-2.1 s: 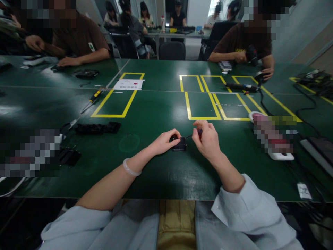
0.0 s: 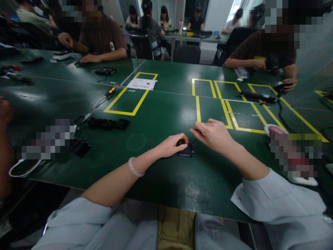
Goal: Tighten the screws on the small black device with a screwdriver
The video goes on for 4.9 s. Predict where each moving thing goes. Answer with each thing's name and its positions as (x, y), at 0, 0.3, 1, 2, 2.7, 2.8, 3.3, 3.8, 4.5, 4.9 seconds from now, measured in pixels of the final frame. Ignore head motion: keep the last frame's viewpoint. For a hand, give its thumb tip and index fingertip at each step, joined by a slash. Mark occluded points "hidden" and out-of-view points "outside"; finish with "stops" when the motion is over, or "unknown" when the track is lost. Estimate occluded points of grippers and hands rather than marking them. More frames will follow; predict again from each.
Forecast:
right hand: (192, 131)/(197, 133) (193, 130)/(193, 130) (197, 131)/(195, 130) (191, 137)/(195, 137) (198, 133)/(194, 130) stops

